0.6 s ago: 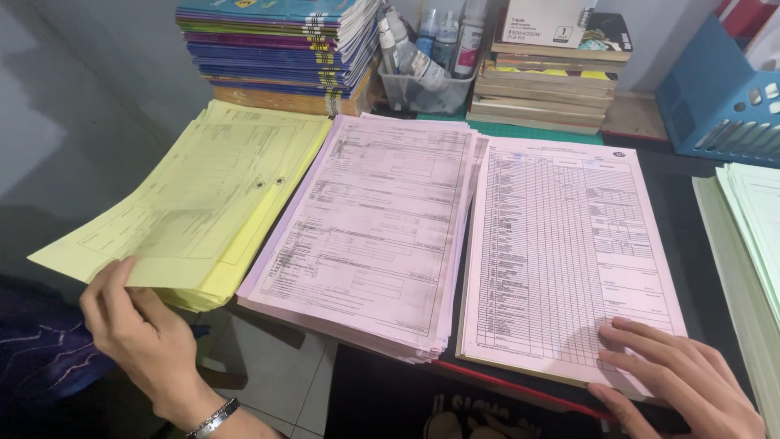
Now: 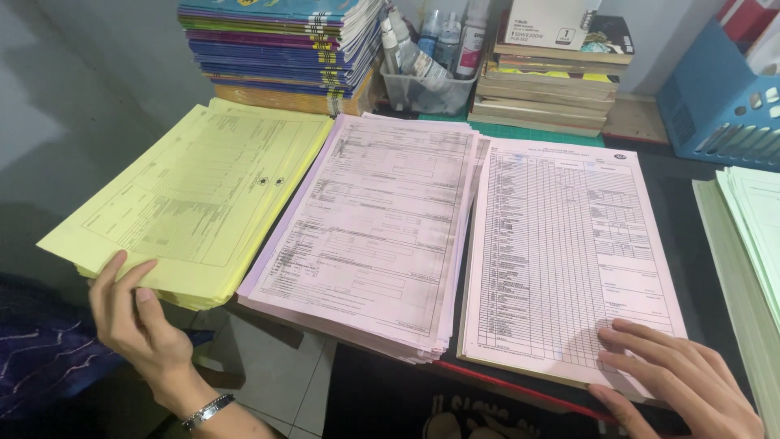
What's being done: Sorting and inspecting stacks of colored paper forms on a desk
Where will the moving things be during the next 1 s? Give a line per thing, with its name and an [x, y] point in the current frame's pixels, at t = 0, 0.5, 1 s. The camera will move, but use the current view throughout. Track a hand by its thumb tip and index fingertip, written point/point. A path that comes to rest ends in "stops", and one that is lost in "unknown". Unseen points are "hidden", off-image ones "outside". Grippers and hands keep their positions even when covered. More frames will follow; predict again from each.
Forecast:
yellow paper form: [177, 199] [193, 195] [201, 193]
left hand: [140, 287]/[153, 263] [156, 277]/[162, 258] [160, 277]/[174, 251]

